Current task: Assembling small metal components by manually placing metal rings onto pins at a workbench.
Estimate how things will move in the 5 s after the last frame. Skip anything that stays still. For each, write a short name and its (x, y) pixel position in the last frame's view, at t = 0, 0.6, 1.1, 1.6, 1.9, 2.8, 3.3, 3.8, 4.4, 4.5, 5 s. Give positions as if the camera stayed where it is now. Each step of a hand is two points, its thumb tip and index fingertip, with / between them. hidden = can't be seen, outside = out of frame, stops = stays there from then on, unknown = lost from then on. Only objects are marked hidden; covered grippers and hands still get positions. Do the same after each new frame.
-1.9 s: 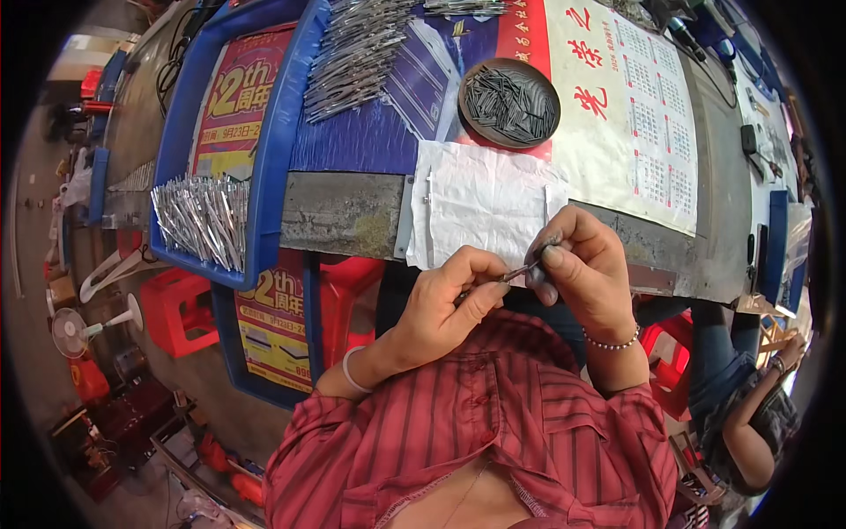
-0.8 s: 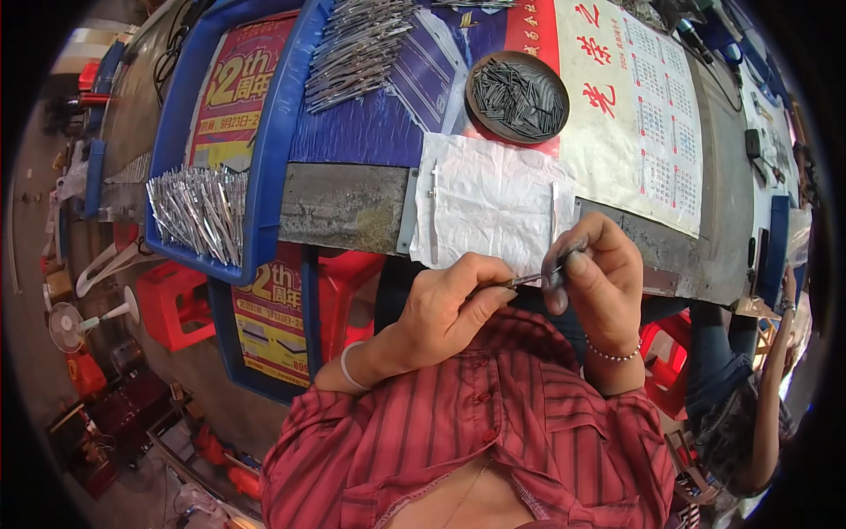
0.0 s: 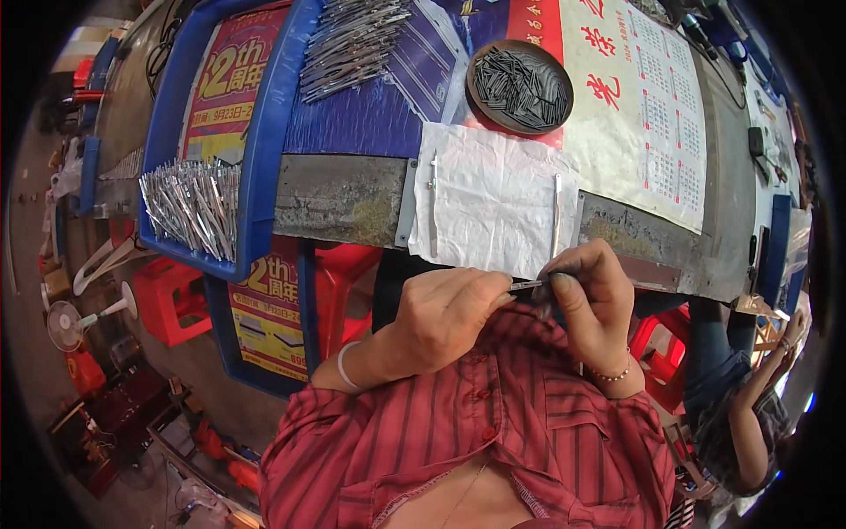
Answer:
slender silver metal handle: (517, 286) (521, 294) (516, 297) (516, 297) (515, 292) (523, 284) (524, 272) (512, 16) hidden hidden hidden
left hand: (507, 296)/(505, 279) (509, 304)/(504, 286) (496, 303)/(498, 288) (498, 309)/(500, 292) (497, 304)/(497, 290) (511, 296)/(510, 279) (508, 286)/(508, 271) (503, 16)/(496, 10) (300, 2)/outside (228, 85)/(226, 78) (261, 109)/(261, 116)
right hand: (557, 276)/(558, 274) (565, 284)/(558, 278) (558, 284)/(553, 282) (554, 285)/(551, 283) (552, 279)/(552, 282) (552, 266)/(551, 275) (553, 257)/(548, 265) (598, 248)/(602, 242) (601, 245)/(602, 243) (600, 238)/(598, 238) (601, 234)/(600, 233)

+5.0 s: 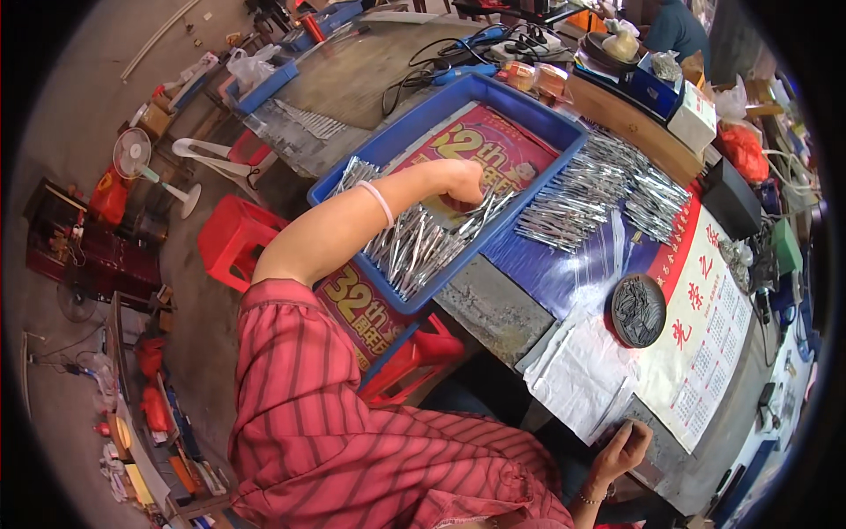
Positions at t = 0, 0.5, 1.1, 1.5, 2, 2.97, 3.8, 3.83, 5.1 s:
slender silver metal handle: hidden (502, 199) (495, 174) (549, 346) (562, 386) (562, 411) (570, 412) (570, 411) (578, 421)
small dark metal blade: hidden hidden hidden hidden hidden hidden (659, 319) (654, 324) (589, 424)
left hand: (473, 201)/(468, 205) (494, 206)/(481, 195) (494, 180)/(480, 180) (572, 300)/(567, 289) (551, 393)/(569, 382) (554, 417)/(564, 410) (561, 419)/(571, 410) (561, 418)/(572, 409) (568, 424)/(580, 415)
right hand: (629, 427)/(629, 426) (628, 425)/(627, 425) (626, 425)/(627, 423) (629, 424)/(628, 423) (656, 387)/(660, 385) (650, 316)/(653, 298) (661, 324)/(659, 316) (658, 331)/(657, 323) (600, 423)/(614, 416)

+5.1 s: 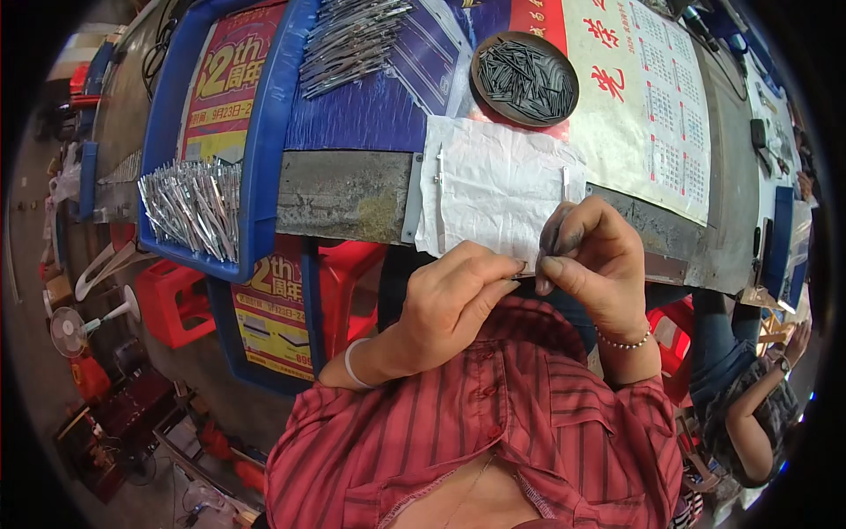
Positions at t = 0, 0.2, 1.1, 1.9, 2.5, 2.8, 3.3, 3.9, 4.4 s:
slender silver metal handle: (517, 272) (520, 285) (516, 289) (519, 295) (500, 274) (498, 268) (511, 264) (517, 275) (545, 276)
flat metal tool: (564, 189) (564, 189) (564, 189) (564, 189) (564, 189) (564, 189) (560, 204) (590, 226) (588, 210)
small dark metal blade: (531, 275) (531, 285) (529, 289) (530, 296) (510, 264) (511, 246) (527, 246) (537, 259) (561, 262)
left hand: (507, 282)/(514, 265) (503, 287)/(511, 272) (503, 292)/(508, 276) (496, 306)/(506, 283) (495, 291)/(500, 274) (497, 284)/(502, 261) (514, 279)/(511, 250) (525, 287)/(523, 259) (552, 295)/(549, 272)
right hand: (547, 266)/(565, 245) (547, 281)/(572, 274) (545, 289)/(572, 273) (543, 294)/(571, 281) (571, 115)/(572, 102) (562, 169)/(571, 144) (586, 233)/(583, 203) (596, 247)/(596, 210) (584, 227)/(585, 222)

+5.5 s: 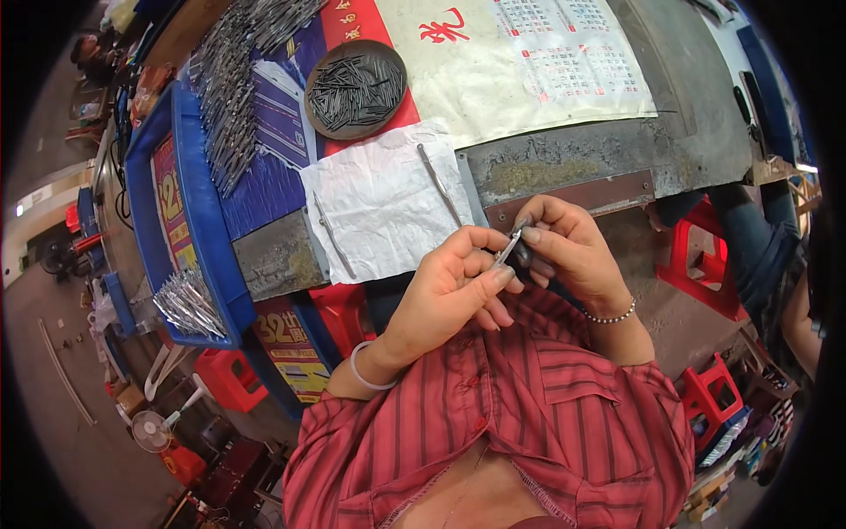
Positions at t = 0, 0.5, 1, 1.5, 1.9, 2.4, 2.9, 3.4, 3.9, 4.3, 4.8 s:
slender silver metal handle: (504, 254) (506, 251) (502, 260) (503, 244) (507, 248) (528, 226) (493, 257) (392, 250) (385, 236) (396, 224) (353, 250)
small dark metal blade: (517, 235) (519, 235) (514, 236) (517, 219) (528, 219) (543, 201) hidden hidden hidden hidden hidden
left hand: (504, 271)/(506, 246) (501, 268)/(499, 236) (496, 266)/(495, 215) (494, 258)/(496, 230) (510, 256)/(510, 232) (517, 238)/(524, 223) (496, 265)/(507, 255) (383, 258)/(392, 249) (377, 239)/(387, 236) (386, 236)/(393, 227) (346, 263)/(356, 250)
right hand: (528, 230)/(522, 231) (532, 219)/(516, 223) (526, 227)/(510, 230) (519, 225)/(510, 254) (517, 235)/(515, 247) (551, 194)/(541, 225) (698, 117)/(680, 151) outside outside outside unknown

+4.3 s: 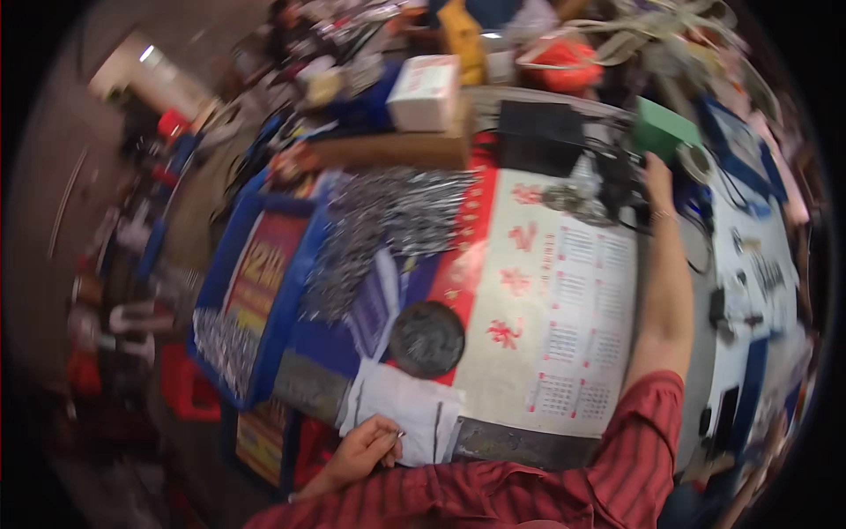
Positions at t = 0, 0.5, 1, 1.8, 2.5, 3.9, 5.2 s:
slender silver metal handle: (399, 434) (366, 432) (319, 407) (326, 401) (330, 408) hidden hidden
left hand: (390, 438)/(397, 433) (357, 436)/(367, 432) (317, 411)/(320, 405) (324, 405)/(322, 399) (325, 411)/(324, 404) (338, 412)/(332, 403) (336, 409)/(329, 401)
right hand: (641, 164)/(644, 159) (617, 173)/(617, 160) (394, 153)/(392, 142) (322, 191)/(323, 186) (381, 114)/(371, 105) (348, 143)/(347, 102) (353, 135)/(358, 115)

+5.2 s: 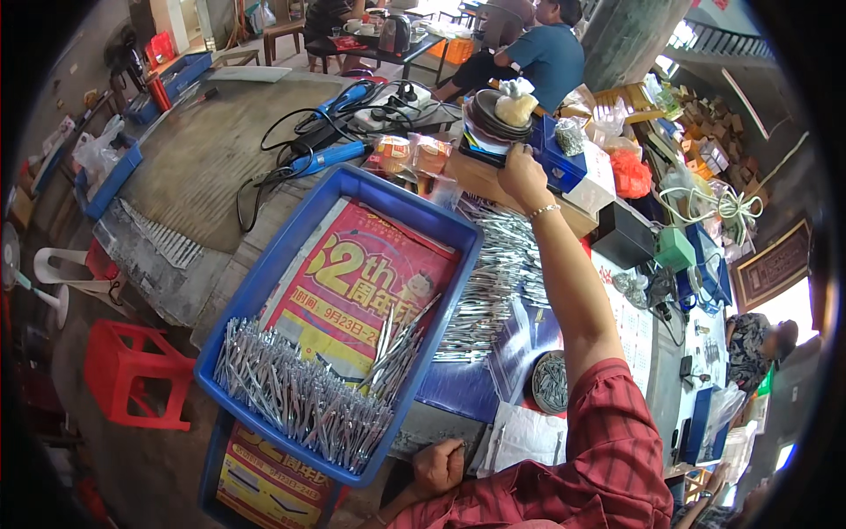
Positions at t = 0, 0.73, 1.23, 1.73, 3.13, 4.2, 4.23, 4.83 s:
slender silver metal handle: hidden hidden (466, 425) (550, 472) (533, 487) (486, 513) (487, 513) (497, 509)
small silver metal piece: hidden hidden (522, 403) (556, 469) hidden hidden hidden (509, 507)
left hand: (462, 448)/(457, 441) (461, 444)/(457, 437) (464, 430)/(468, 426) (547, 477)/(549, 471) (541, 487)/(538, 485) (496, 516)/(494, 514) (497, 516)/(495, 514) (507, 516)/(506, 506)
right hand: (510, 166)/(520, 150) (514, 161)/(514, 162) (531, 407)/(534, 399) (555, 483)/(557, 461) (543, 500)/(541, 495) (484, 461)/(486, 444) (483, 461)/(485, 444) (520, 502)/(520, 484)

